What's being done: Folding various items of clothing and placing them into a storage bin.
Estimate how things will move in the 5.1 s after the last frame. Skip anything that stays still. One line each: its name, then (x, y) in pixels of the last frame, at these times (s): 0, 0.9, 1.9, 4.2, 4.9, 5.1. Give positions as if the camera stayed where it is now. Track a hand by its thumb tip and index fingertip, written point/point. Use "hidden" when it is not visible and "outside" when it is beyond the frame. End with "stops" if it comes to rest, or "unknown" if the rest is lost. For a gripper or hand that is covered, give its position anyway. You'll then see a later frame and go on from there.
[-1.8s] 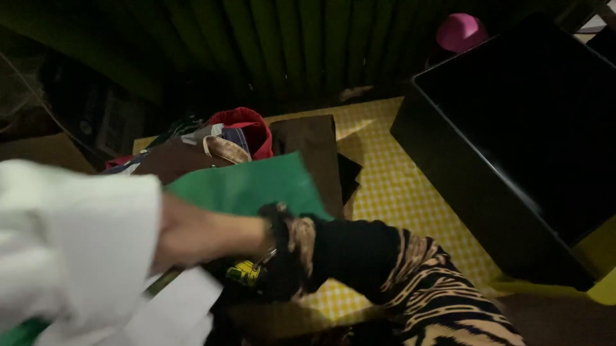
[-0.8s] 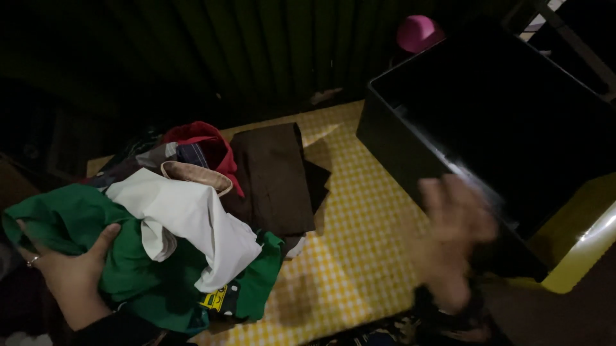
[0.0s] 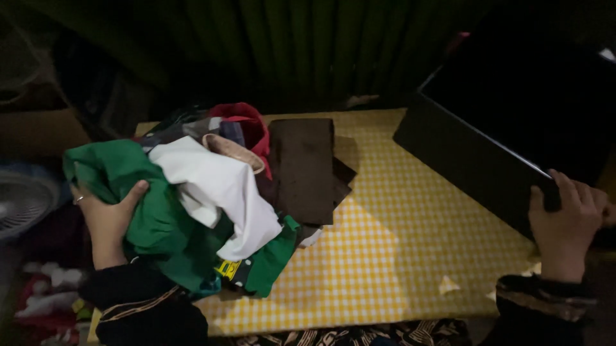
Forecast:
green garment: (140, 202) (124, 198) stops
black storage bin with yellow front: (520, 130) (547, 181) stops
brown trousers: (302, 171) (302, 171) (302, 171) (459, 268) (361, 263) (360, 265)
left hand: (146, 186)/(75, 164) (257, 255)/(233, 235) (246, 246)/(216, 216) (347, 223)/(332, 205) (223, 285)/(203, 274) (228, 314)/(206, 291)
right hand: (538, 193)/(551, 183) (309, 285)/(308, 254) (314, 280)/(307, 252) (598, 278)/outside (501, 233)/(512, 207) (497, 261)/(513, 215)

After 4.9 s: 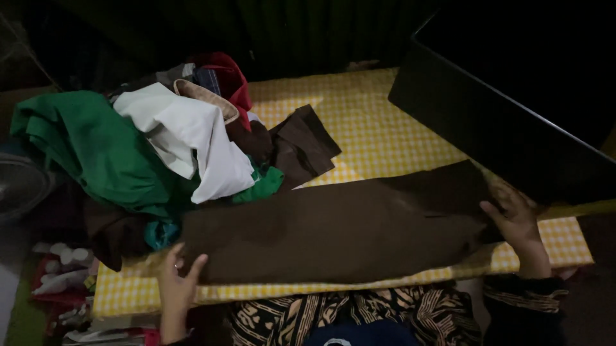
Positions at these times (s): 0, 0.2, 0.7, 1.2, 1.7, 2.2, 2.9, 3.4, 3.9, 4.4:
brown trousers: (337, 231) (337, 233) (344, 224) (350, 262) (346, 234) (346, 233) (346, 241) (350, 248) stops
left hand: (202, 255)/(184, 245) (207, 283)/(186, 261) (184, 280)/(184, 262) (174, 261)/(167, 251) (220, 258)/(181, 225) (207, 251)/(191, 253) (204, 288)/(188, 268) (198, 280)/(193, 273) (221, 291)/(218, 278) (210, 275)/(202, 283)
right hand: (485, 206)/(498, 181) (481, 235)/(499, 189) (513, 230)/(510, 215) (532, 220)/(537, 203) (480, 223)/(505, 200) (485, 226)/(494, 219) (482, 264)/(497, 259) (516, 265)/(523, 245) (491, 261)/(485, 245) (476, 262)/(484, 255)

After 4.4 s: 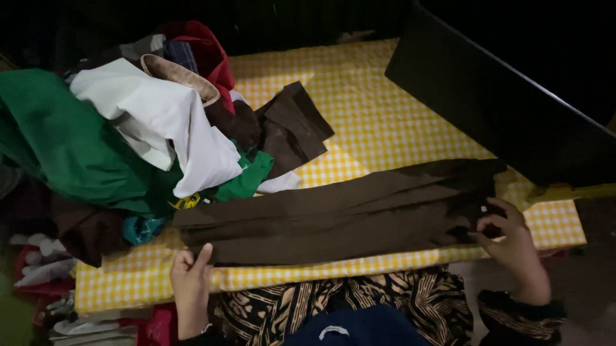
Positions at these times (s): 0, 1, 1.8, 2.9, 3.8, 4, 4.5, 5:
brown trousers: (342, 219) (342, 220) (338, 224) (332, 219) (343, 206) (332, 185) (329, 165) (327, 169)
left hand: (200, 253)/(192, 261) (204, 262)/(191, 234) (202, 245)/(191, 232) (185, 224)/(194, 220) (200, 215)/(179, 216) (176, 190)/(162, 187) (178, 163)/(165, 169) (193, 174)/(175, 174)
right hand: (472, 229)/(480, 222) (420, 228)/(421, 219) (417, 235)/(417, 210) (431, 191)/(420, 184) (384, 209)/(400, 171) (379, 182)/(395, 146) (374, 161)/(393, 122) (372, 162)/(390, 118)

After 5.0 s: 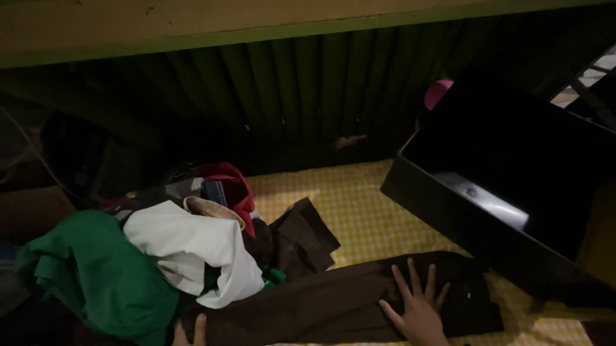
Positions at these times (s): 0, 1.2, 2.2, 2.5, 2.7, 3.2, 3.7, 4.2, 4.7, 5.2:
brown trousers: (337, 306) (331, 316) (415, 334) (394, 328) (395, 328) (394, 330) (406, 332) (401, 326) (400, 329) (407, 338)
left hand: (203, 309)/(184, 307) (181, 328)/(167, 325) outside/(359, 313) (339, 310)/(334, 293) (345, 312)/(340, 302) (339, 297)/(327, 304) (361, 308)/(351, 300) (387, 337)/(380, 302) (367, 331)/(363, 296) (361, 324)/(351, 291)
right hand: (380, 303)/(393, 262) (451, 282)/(476, 261) (385, 339)/(383, 296) (387, 315)/(388, 289) (383, 308)/(396, 291) (403, 305)/(413, 303) (437, 319)/(429, 307) (476, 290)/(500, 283) (472, 294)/(495, 271) (495, 317)/(496, 290)

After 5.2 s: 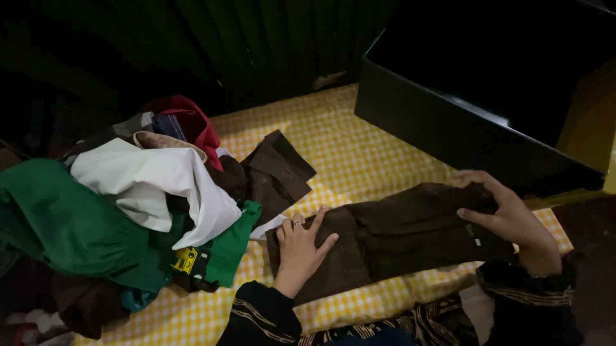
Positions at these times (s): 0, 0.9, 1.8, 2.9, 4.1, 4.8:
brown trousers: (375, 240) (316, 262) (314, 256) (317, 261) (315, 263) (318, 250)
left hand: (333, 234)/(323, 207) (289, 251)/(249, 232) (285, 246)/(274, 255) (276, 249)/(269, 250) (281, 249)/(253, 239) (301, 281)/(284, 256)
right hand: (458, 212)/(460, 187) (313, 234)/(319, 219) (312, 217)/(327, 213) (318, 219)/(328, 216) (317, 223)/(327, 206) (365, 234)/(347, 215)

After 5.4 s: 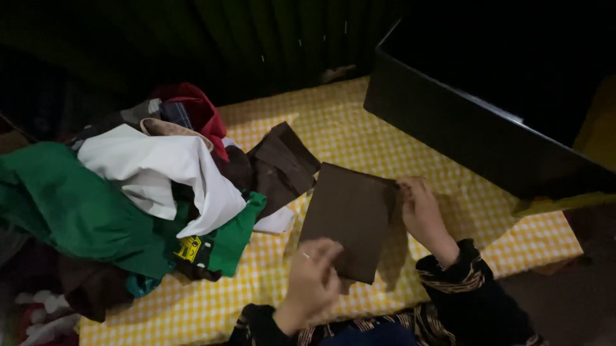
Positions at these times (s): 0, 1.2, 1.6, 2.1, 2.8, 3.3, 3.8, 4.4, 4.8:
brown trousers: (348, 221) (345, 207) (344, 212) (343, 210) (347, 217) stops
left hand: (334, 269)/(337, 244) (378, 261)/(361, 221) (366, 267)/(367, 247) (365, 277)/(376, 258) (296, 232)/(294, 229) (299, 236)/(293, 228) (301, 241)/(293, 230) (301, 240)/(293, 232) (337, 260)/(326, 251)
right hand: (404, 196)/(394, 186) (392, 197)/(407, 179) (399, 191)/(393, 181) (402, 189)/(396, 179) (371, 249)/(371, 256) (364, 271)/(373, 236) (359, 274)/(372, 240) (359, 277)/(372, 266) (396, 237)/(391, 226)

